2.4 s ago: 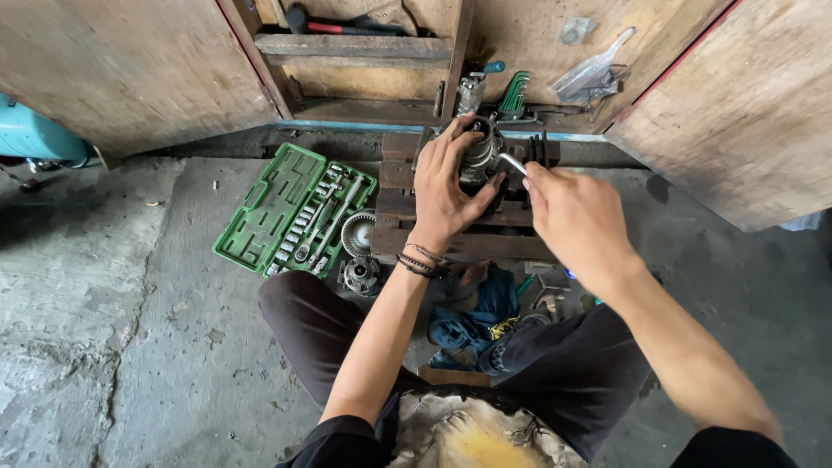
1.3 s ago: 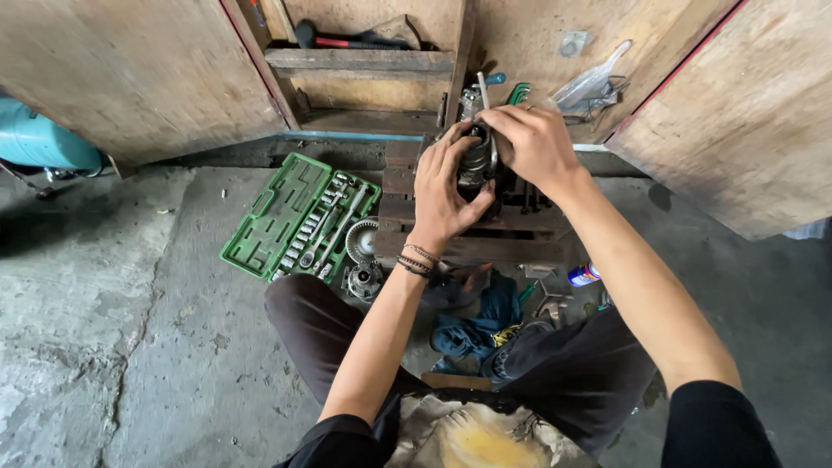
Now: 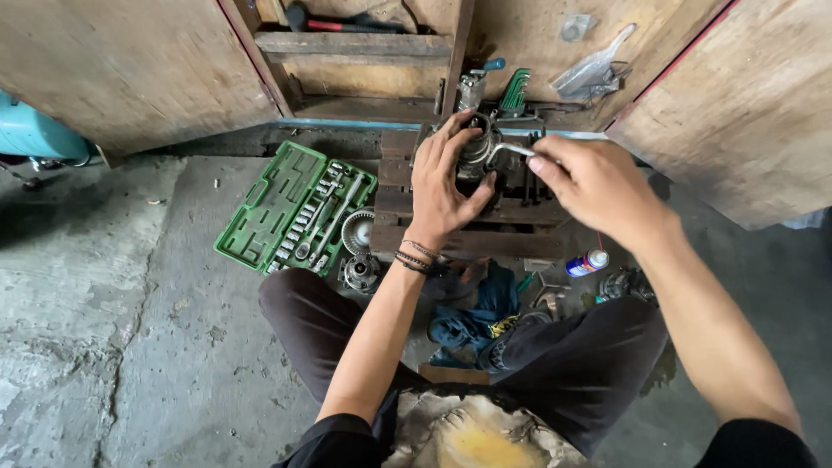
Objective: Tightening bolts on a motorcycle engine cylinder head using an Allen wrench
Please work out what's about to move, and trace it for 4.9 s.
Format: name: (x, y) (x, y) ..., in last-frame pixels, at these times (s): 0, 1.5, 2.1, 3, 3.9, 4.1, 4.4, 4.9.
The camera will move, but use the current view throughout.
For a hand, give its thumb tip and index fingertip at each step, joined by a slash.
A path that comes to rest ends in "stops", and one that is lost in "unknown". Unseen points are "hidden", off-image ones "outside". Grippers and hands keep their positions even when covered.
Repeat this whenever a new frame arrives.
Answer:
silver L-shaped Allen wrench: (521, 151) (521, 169) (523, 174) (506, 173) (514, 173) (524, 149) (505, 132) (495, 133)
left hand: (497, 172)/(480, 129) (500, 175)/(471, 149) stops
right hand: (539, 163)/(537, 164) (534, 190)/(533, 169) (530, 199)/(528, 171) (515, 202)/(519, 177) (537, 204)/(524, 179) (551, 147)/(538, 139) (520, 115)/(510, 106) (491, 102)/(483, 99)

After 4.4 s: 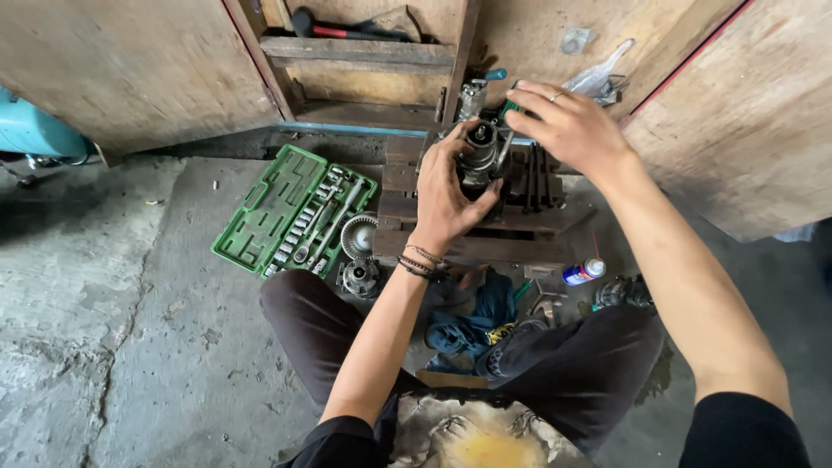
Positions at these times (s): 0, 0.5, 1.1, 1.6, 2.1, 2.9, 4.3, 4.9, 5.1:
silver L-shaped Allen wrench: (508, 139) (499, 141) (515, 135) (534, 155) (529, 171) (532, 164) (505, 135) (548, 137) (537, 173)
right hand: (523, 123)/(514, 114) (496, 110)/(488, 107) (510, 81)/(505, 81) (555, 172)/(544, 161) (549, 191)/(535, 173) (554, 166)/(546, 162) (507, 107)/(501, 103) (573, 156)/(559, 148) (556, 199)/(547, 184)

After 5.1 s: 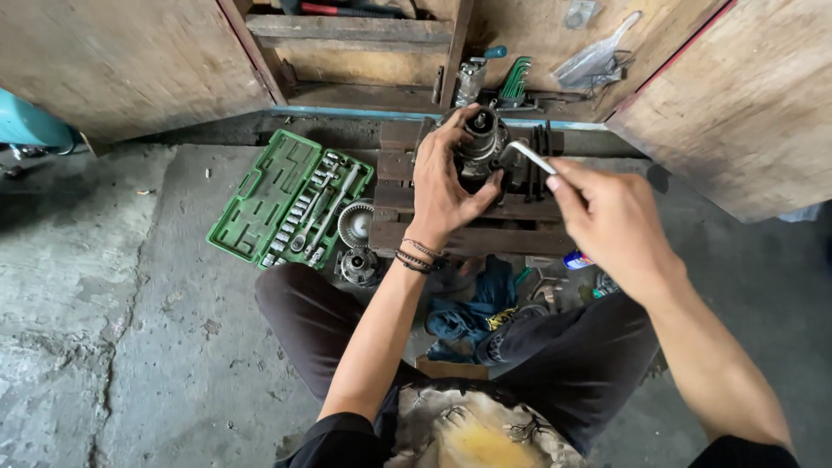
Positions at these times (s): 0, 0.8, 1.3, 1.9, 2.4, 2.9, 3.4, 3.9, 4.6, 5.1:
silver L-shaped Allen wrench: (538, 160) (522, 172) (517, 172) (517, 175) (527, 171) (528, 164) (529, 145) (496, 120) (499, 120) (522, 73)
left hand: (504, 169)/(474, 141) (504, 169)/(474, 142) (504, 170)/(474, 142) (508, 172)/(479, 142) (506, 170)/(512, 143) (500, 166)/(496, 152) (503, 167)/(497, 153) (499, 172)/(493, 151) (500, 172)/(495, 154) (501, 175)/(501, 156)
right hand: (558, 187)/(549, 172) (534, 201)/(530, 181) (530, 205)/(533, 184) (531, 208)/(532, 188) (541, 200)/(542, 181) (544, 186)/(535, 164) (563, 146)/(541, 136) (489, 97)/(489, 91) (494, 89)/(496, 90) (553, 62)/(544, 56)

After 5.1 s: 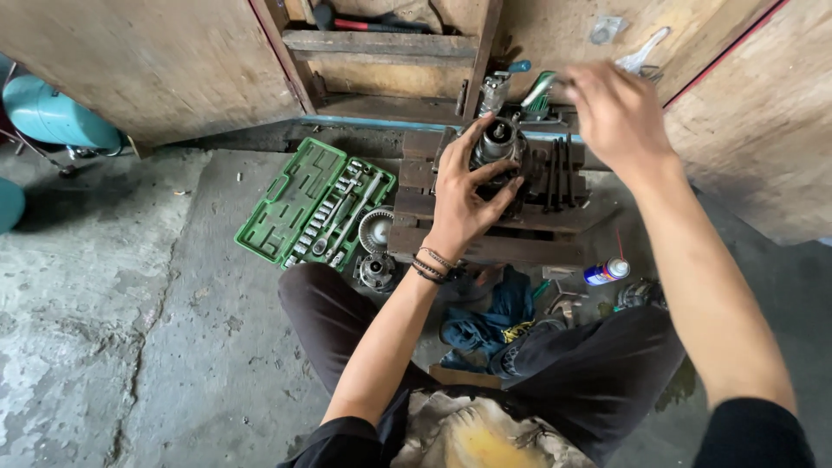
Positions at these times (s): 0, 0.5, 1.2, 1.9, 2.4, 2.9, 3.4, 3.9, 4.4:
silver L-shaped Allen wrench: (543, 86) (551, 170) (532, 182) (544, 181) (542, 186) (531, 187) (553, 176) (528, 136) (518, 137)
right hand: (574, 76)/(566, 70) (570, 191)/(562, 183) (545, 212)/(550, 195) (561, 203)/(558, 183) (562, 211)/(553, 203) (541, 214)/(546, 218) (582, 193)/(575, 189) (530, 106)/(529, 95) (506, 97)/(499, 88)

